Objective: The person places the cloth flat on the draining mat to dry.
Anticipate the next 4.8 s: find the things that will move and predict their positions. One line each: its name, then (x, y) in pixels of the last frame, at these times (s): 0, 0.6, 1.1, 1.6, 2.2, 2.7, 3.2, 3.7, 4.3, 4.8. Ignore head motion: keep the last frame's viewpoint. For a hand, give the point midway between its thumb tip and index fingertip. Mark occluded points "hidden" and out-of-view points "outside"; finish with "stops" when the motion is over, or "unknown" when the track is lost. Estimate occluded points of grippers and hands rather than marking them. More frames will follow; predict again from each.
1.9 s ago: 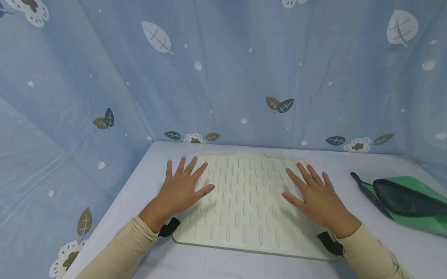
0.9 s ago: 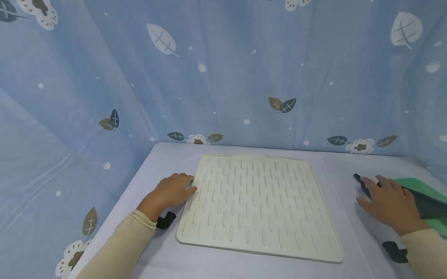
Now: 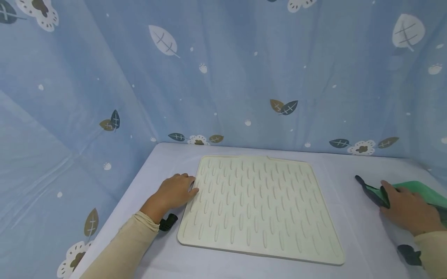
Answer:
green and dark gray cloth: (416, 195) (410, 193) (407, 193) (389, 189) (379, 183) (369, 181) (356, 178) (335, 173) (305, 170) (279, 171)
right hand: (389, 201) (401, 200) (406, 198) (403, 195) (395, 180) (382, 169) (371, 159) (350, 153) (319, 149) (296, 150)

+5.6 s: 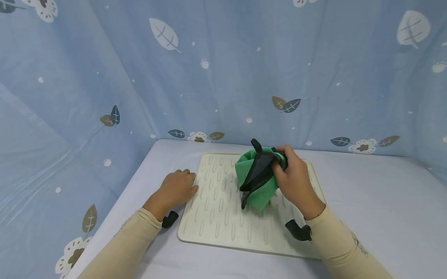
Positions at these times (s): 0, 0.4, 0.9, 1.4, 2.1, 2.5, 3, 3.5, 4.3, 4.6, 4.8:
green and dark gray cloth: (258, 177) (262, 184) stops
left hand: (193, 182) (192, 184) (193, 184) (193, 184) (193, 184) (193, 184) (193, 184) (204, 174) (240, 206) (244, 217) (243, 218)
right hand: (274, 155) (280, 169) (280, 180) (281, 182) (291, 183) (289, 183) (284, 187) (278, 191) (268, 196) (265, 198) (264, 198)

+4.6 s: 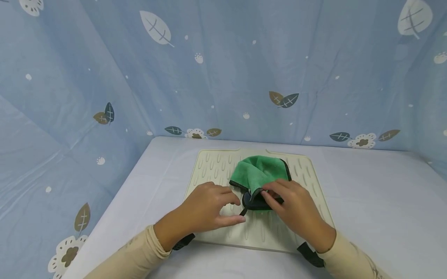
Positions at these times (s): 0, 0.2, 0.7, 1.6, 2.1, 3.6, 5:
left hand: (239, 215) (239, 217) (236, 214) (217, 198) (205, 191) (215, 202) (204, 182)
right hand: (262, 196) (261, 196) (261, 196) (278, 192) (289, 189) (275, 194) (269, 203)

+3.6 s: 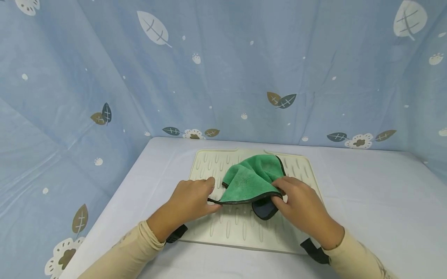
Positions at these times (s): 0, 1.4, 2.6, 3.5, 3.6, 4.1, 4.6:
left hand: (213, 203) (201, 183) (190, 175) (188, 177) (188, 177) (191, 181) (200, 194)
right hand: (272, 194) (266, 203) (262, 223) (274, 205) (277, 202) (293, 192) (295, 207)

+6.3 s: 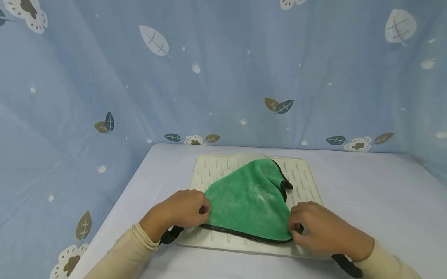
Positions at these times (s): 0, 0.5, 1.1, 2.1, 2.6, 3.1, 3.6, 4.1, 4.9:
left hand: (203, 219) (216, 181) (219, 181) (214, 198) (218, 193) (222, 200) (225, 203) (226, 204) (224, 193)
right hand: (293, 235) (284, 192) (279, 185) stops

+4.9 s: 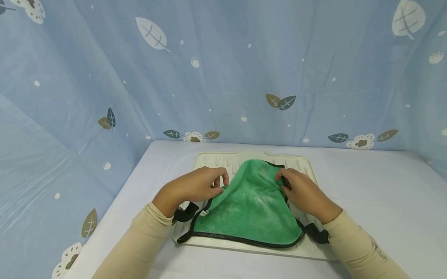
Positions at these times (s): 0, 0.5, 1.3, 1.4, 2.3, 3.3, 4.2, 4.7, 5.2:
left hand: (223, 191) (226, 198) (227, 197) (228, 198) (233, 199) (233, 197) (228, 195) (227, 196) (225, 186)
right hand: (279, 186) (279, 187) (277, 186) (278, 186) (277, 183) (280, 178) (283, 180) stops

